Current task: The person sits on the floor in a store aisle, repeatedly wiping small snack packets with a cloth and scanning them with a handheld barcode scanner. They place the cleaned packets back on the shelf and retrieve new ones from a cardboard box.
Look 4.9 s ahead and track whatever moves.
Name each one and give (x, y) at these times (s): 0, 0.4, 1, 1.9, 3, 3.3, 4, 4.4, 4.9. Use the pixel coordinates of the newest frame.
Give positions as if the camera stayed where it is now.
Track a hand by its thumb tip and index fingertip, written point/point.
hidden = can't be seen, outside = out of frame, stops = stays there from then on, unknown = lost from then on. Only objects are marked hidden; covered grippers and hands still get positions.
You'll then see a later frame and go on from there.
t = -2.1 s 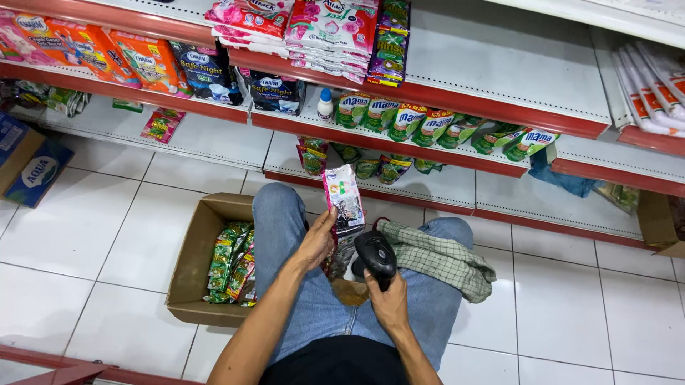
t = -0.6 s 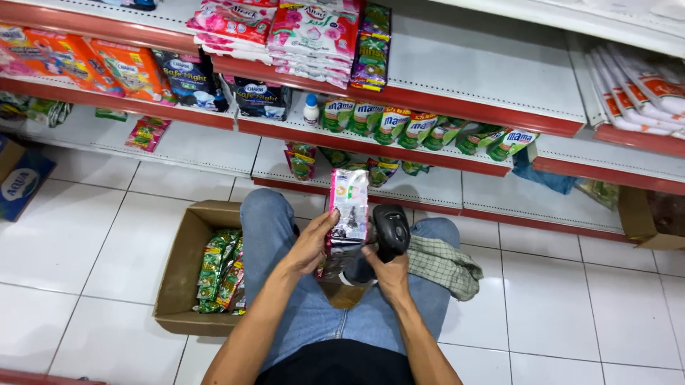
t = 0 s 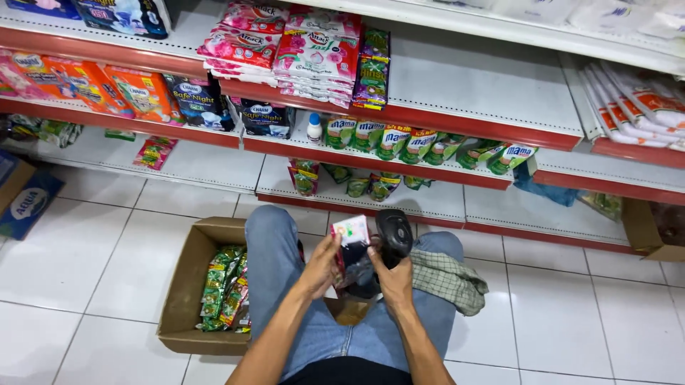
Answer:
pink and green Rinso sachet strip: (351, 248) (332, 220) (334, 224) (332, 225) (346, 237) (334, 225) (337, 227) (336, 226) (355, 231)
black handheld barcode scanner: (394, 236) (367, 272) (363, 270) (368, 266) (395, 205) (382, 255) (366, 269) (367, 269) (395, 239)
left hand: (332, 235)/(349, 240) (318, 207)/(334, 200) (317, 207)/(334, 200) (316, 206)/(334, 204) (333, 223)/(344, 217) (317, 210)/(329, 204) (320, 211)/(334, 205) (319, 210)/(332, 204) (336, 207)/(356, 211)
right hand: (371, 251)/(376, 246) (357, 285)/(363, 280) (354, 284)/(358, 286) (355, 280)/(360, 286) (375, 215)/(379, 214) (370, 269)/(374, 277) (354, 283)/(358, 288) (354, 283)/(360, 289) (370, 254)/(377, 248)

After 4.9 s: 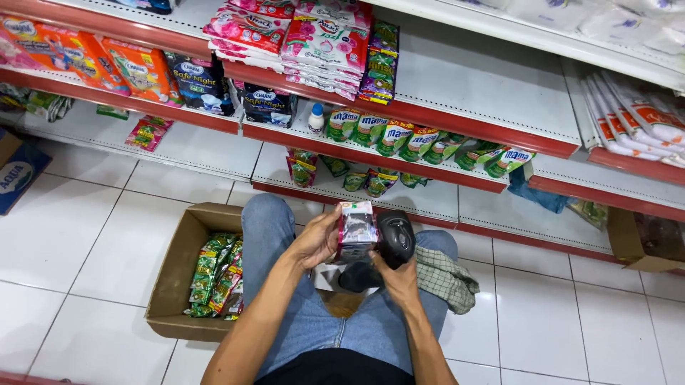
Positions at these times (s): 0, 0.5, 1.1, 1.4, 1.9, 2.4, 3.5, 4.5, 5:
pink and green Rinso sachet strip: (356, 230) (355, 236) (334, 210) (335, 215) (343, 228) (348, 232) (331, 219) (337, 224) (349, 238)
black handheld barcode scanner: (396, 240) (401, 219) (369, 270) (370, 270) (387, 261) (391, 240) (369, 270) (370, 272) (380, 240)
left hand: (338, 205)/(358, 210) (341, 225)/(356, 221) (317, 197)/(334, 195) (318, 199)/(333, 195) (328, 208)/(344, 208) (325, 207)/(351, 212) (336, 218)/(338, 206) (335, 214)/(343, 209) (332, 213)/(358, 218)
right hand: (370, 254)/(378, 247) (377, 232)/(380, 233) (356, 283)/(361, 288) (356, 284)/(361, 291) (369, 273)/(370, 280) (368, 253)/(374, 246) (359, 286)/(363, 286) (357, 285)/(361, 288) (360, 254)/(364, 257)

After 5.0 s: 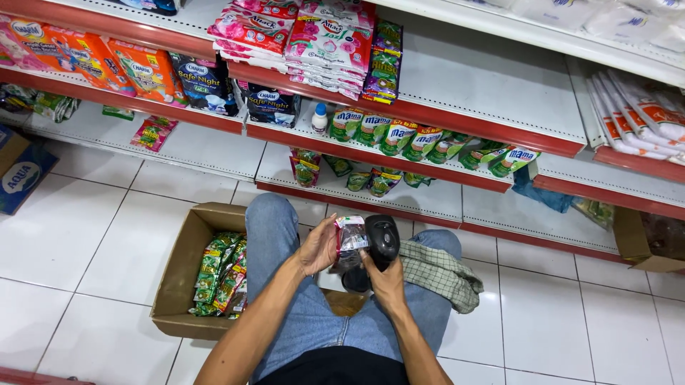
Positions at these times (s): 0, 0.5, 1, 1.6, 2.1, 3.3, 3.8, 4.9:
pink and green Rinso sachet strip: (351, 238) (361, 245) (341, 228) (341, 228) (342, 229) (337, 230) (346, 233) (342, 228)
black handheld barcode scanner: (382, 241) (400, 219) (386, 261) (369, 272) (374, 270) (381, 265) (390, 241) (392, 263)
left hand: (334, 213)/(360, 219) (365, 250)/(369, 249) (333, 208)/(347, 209) (332, 207)/(347, 208) (333, 208)/(347, 209) (331, 208)/(347, 209) (340, 219)/(350, 213) (352, 237)/(350, 209)
right hand: (362, 255)/(366, 257) (376, 229)/(381, 226) (374, 274)/(372, 279) (360, 288)/(366, 291) (363, 285)/(367, 291) (371, 278)/(370, 284) (364, 253)/(370, 249) (382, 278)/(380, 281)

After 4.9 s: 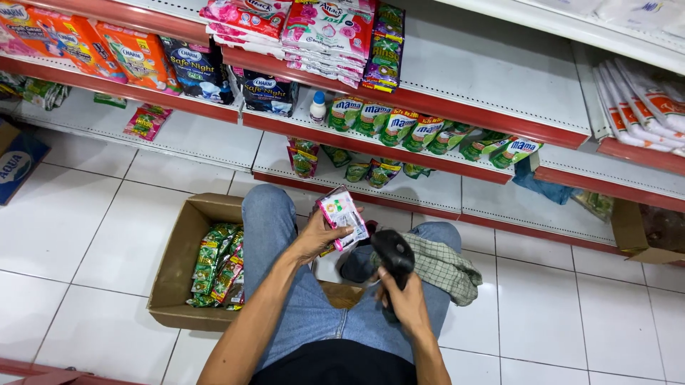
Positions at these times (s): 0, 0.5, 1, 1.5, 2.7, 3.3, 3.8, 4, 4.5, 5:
pink and green Rinso sachet strip: (342, 220) (344, 220) (343, 223) (345, 232) (412, 213) (365, 197) (373, 210) (380, 215) (365, 236) (357, 235)
black handheld barcode scanner: (393, 257) (380, 269) (408, 304) (419, 314) (475, 364) stops
left hand: (352, 230)/(350, 201) (354, 232)/(352, 203) (335, 205)/(350, 202) (335, 207)/(355, 216) (346, 196)/(358, 196) (372, 202)/(352, 154) (355, 233)/(340, 200) (340, 219)/(359, 229) (356, 202)/(362, 185) (339, 211)/(354, 210)
right hand: (383, 271)/(381, 274) (370, 285)/(373, 287) (410, 328)/(417, 295) (424, 346)/(422, 303) (479, 227)/(457, 222) (408, 193)/(392, 197) (394, 187)/(393, 171) (406, 197)/(403, 185) (389, 237)/(374, 234) (375, 234)/(375, 224)

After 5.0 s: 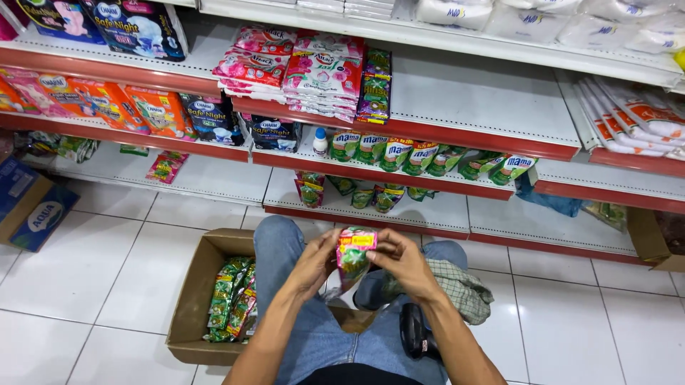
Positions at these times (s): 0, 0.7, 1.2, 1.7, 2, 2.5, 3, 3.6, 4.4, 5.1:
pink and green Rinso sachet strip: (354, 255) (360, 250) (357, 263) (358, 280) (360, 264) (371, 253) (374, 264) (372, 260) (373, 262) (378, 259)
left hand: (336, 233)/(351, 231) (328, 270)/(355, 277) (329, 229)/(361, 227) (362, 274)/(371, 259) (363, 284)/(366, 265) (359, 259)/(359, 242) (362, 260)/(362, 252) (357, 262)/(361, 251) (354, 263)/(358, 251) (368, 244)/(374, 234)
right hand: (370, 252)/(371, 243) (374, 241)/(372, 240) (378, 288)/(377, 287) (385, 243)/(371, 247) (375, 235)/(369, 218) (379, 249)/(376, 243) (392, 247)/(388, 251) (383, 256)/(390, 241) (381, 259)/(380, 247) (386, 245)/(390, 231)

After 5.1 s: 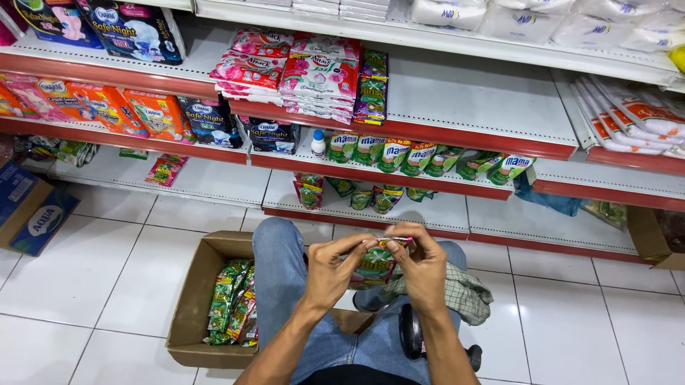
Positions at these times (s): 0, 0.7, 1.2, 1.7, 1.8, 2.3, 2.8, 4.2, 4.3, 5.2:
pink and green Rinso sachet strip: (378, 260) (389, 232) (445, 248) (393, 238) (390, 238) (391, 218) (409, 142) (407, 99) (405, 92) (406, 88)
left hand: (368, 245)/(374, 235) (371, 206)/(378, 195) (339, 252)/(357, 259) (372, 262)/(386, 244) (389, 275)/(387, 245) (386, 275)/(369, 247) (403, 188)/(396, 179) (406, 126)/(405, 120) (405, 119)/(405, 116) (394, 132)/(391, 127)
right hand: (386, 246)/(390, 232) (384, 245)/(392, 228) (463, 257)/(470, 228) (405, 224)/(397, 223) (401, 222)/(394, 224) (404, 206)/(396, 209) (424, 114)/(415, 118) (417, 105)/(423, 95) stops

